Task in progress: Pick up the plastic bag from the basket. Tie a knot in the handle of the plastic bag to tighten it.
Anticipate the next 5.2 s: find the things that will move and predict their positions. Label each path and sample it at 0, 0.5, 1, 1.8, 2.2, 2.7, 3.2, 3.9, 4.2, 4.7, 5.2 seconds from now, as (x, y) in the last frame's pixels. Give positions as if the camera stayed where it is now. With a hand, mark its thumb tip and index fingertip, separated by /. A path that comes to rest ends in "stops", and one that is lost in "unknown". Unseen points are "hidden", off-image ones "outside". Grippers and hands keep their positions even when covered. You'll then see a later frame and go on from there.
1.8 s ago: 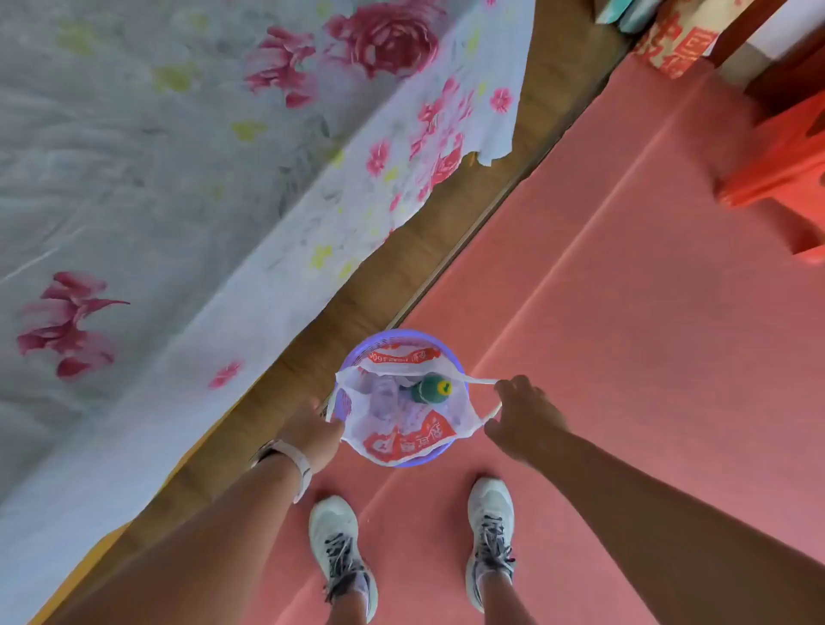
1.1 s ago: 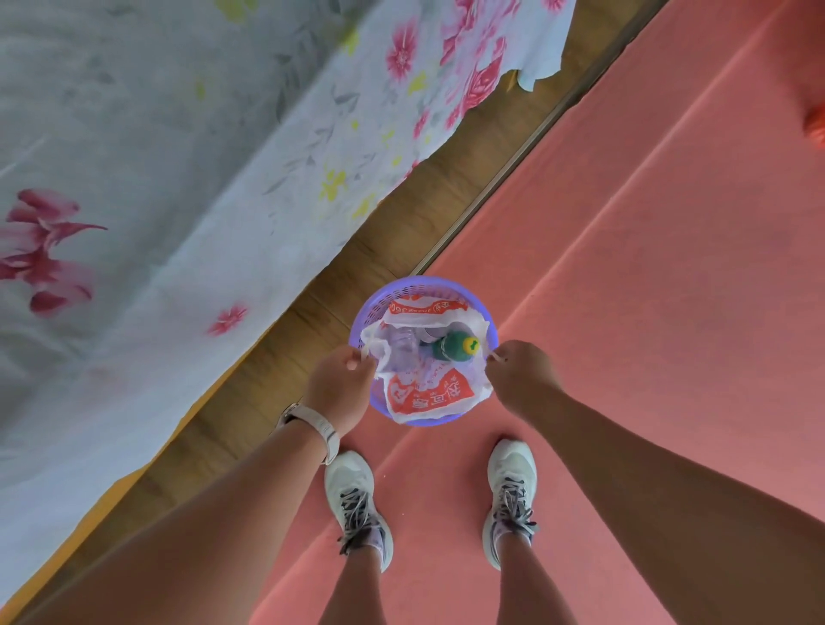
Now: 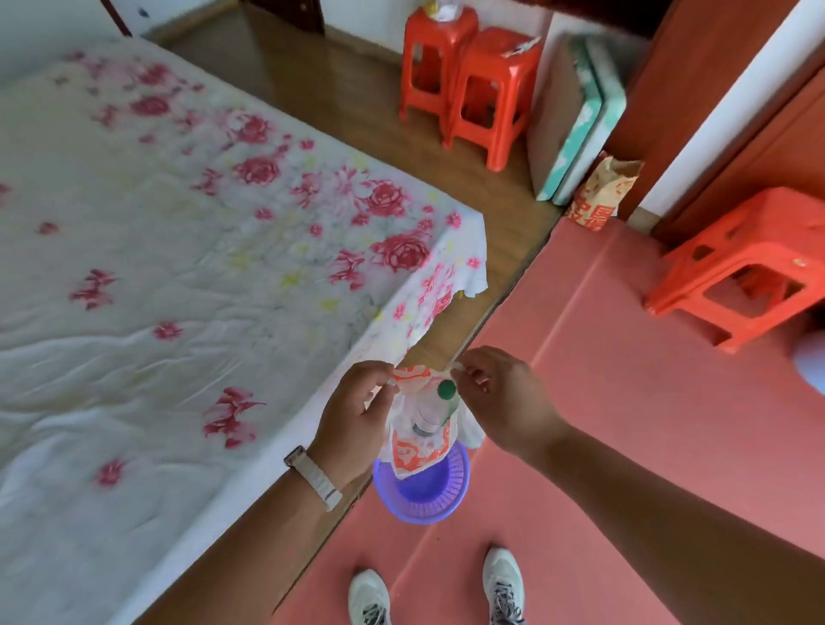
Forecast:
white plastic bag with red print, holding bottles: (427, 419) (508, 366) hidden (801, 436) (612, 365) (705, 424) (766, 334) outside outside outside (680, 255)
left hand: (390, 385)/(398, 385) (359, 13)/(407, 40) unknown
right hand: (460, 371)/(457, 377) outside/(606, 25) unknown

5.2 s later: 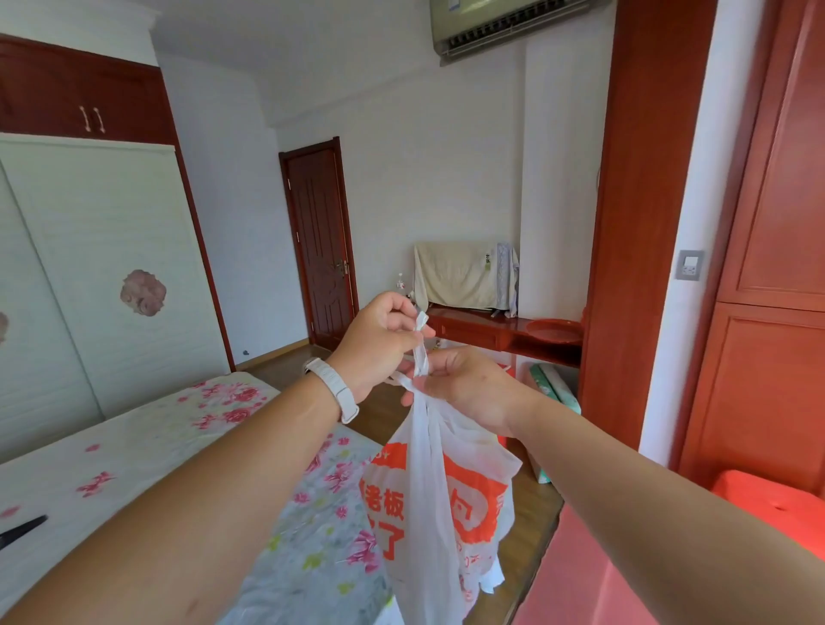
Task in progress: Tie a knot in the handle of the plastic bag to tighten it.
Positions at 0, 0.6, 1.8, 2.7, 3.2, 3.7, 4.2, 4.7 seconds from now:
white plastic bag with red print, holding bottles: (436, 503) (469, 511) (509, 488) (457, 533) (440, 527) (459, 522) (438, 495) (456, 509)
left hand: (418, 334)/(417, 321) (448, 394)/(438, 396) (477, 361)/(463, 386) (443, 411)/(442, 423) (430, 389)/(411, 403) (418, 385)/(419, 395) (412, 356)/(419, 367) (407, 385)/(405, 394)
right hand: (416, 378)/(404, 390) (437, 360)/(452, 379) (474, 360)/(493, 350) (432, 431)/(425, 428) (431, 414)/(427, 414) (428, 398)/(418, 397) (474, 335)/(463, 339) (470, 344)/(459, 347)

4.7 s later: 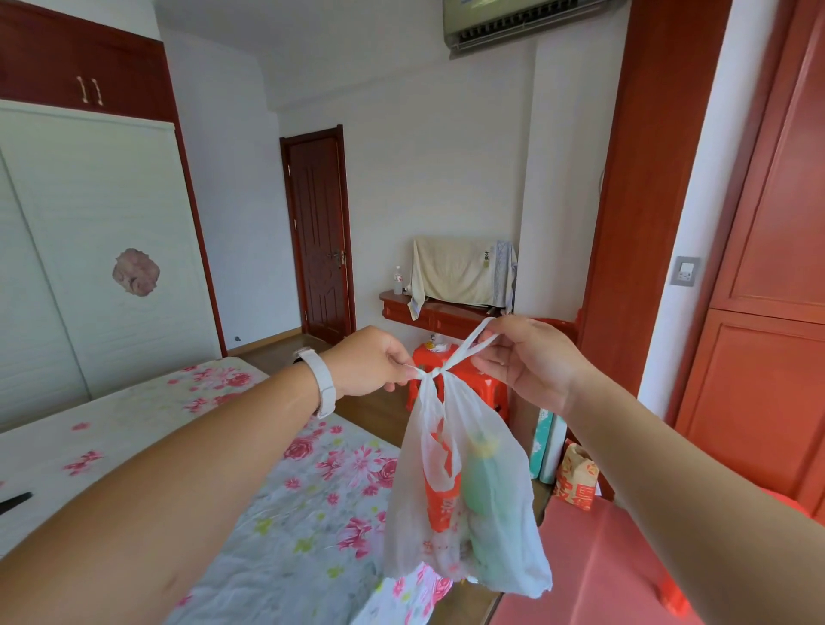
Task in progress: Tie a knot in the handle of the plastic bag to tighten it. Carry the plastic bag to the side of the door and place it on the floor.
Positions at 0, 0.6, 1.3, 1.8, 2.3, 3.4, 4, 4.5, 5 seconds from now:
white plastic bag with red print, holding bottles: (465, 490) (466, 482) (469, 480) (470, 505) (495, 559) (619, 545) (688, 471) (594, 370) (556, 335)
left hand: (419, 369)/(417, 377) (411, 340)/(416, 344) (364, 392)/(372, 393) (452, 358)/(458, 364) (478, 358)/(480, 373) (630, 353)/(637, 352) (688, 337)/(694, 334) (606, 289)/(612, 287) (568, 270)/(571, 270)
right hand: (485, 331)/(475, 333) (504, 324)/(498, 331) (554, 387)/(547, 379) (462, 378)/(462, 387) (484, 367)/(479, 366) (594, 468)/(611, 424) (659, 424)/(669, 397) (586, 356)/(599, 336) (549, 323)/(557, 309)

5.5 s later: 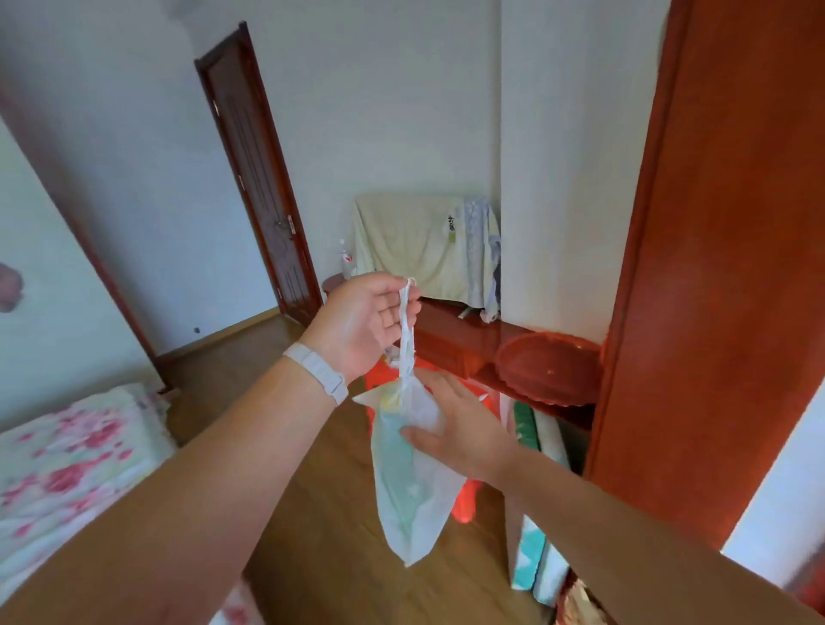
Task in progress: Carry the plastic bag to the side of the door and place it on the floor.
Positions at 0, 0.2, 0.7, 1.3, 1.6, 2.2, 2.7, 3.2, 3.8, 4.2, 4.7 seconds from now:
white plastic bag with red print, holding bottles: (412, 466) (402, 418) (332, 355) (272, 296) (263, 290) (250, 256) (219, 255) (202, 240) (216, 222) (231, 224) (244, 223)
left hand: (407, 284)/(417, 287) (388, 257)/(396, 258) (324, 238)/(332, 239) (263, 210)/(273, 212) (250, 216)/(257, 217) (232, 196)/(237, 197) (209, 202)/(215, 203) (195, 195)/(200, 195) (211, 185)/(215, 185) (228, 189)/(233, 189) (248, 194)/(253, 194)
right hand: (402, 429)/(413, 369) (388, 387)/(394, 338) (328, 333)/(333, 303) (271, 281)/(274, 260) (256, 276)/(257, 260) (241, 249)/(238, 237) (214, 248)/(215, 237) (200, 236)/(204, 225) (214, 219)/(218, 211) (230, 221)/(235, 214) (250, 223)/(260, 217)

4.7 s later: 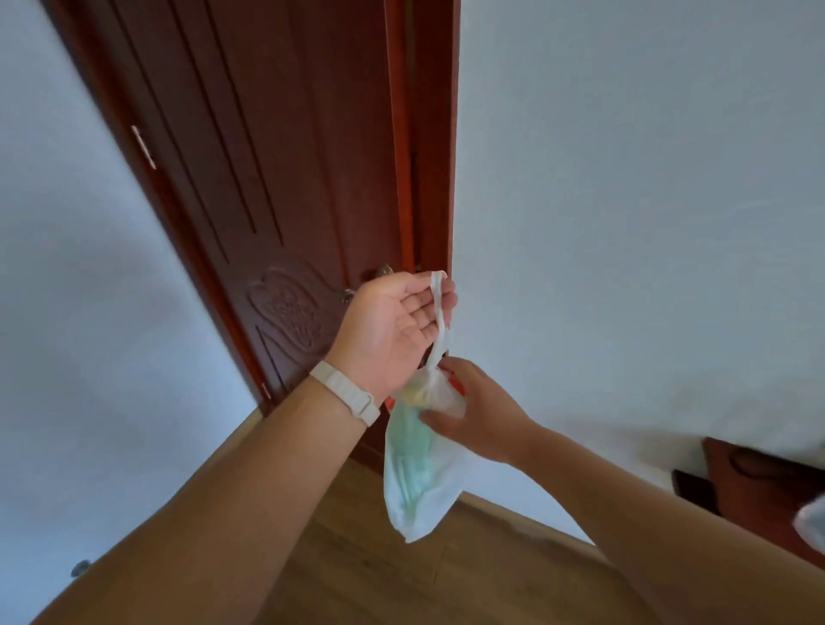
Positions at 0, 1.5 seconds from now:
white plastic bag with red print, holding bottles: (424, 451) (496, 502)
left hand: (428, 283)/(449, 277) (488, 485)/(487, 486)
right hand: (420, 414)/(435, 362) (507, 523)/(513, 511)

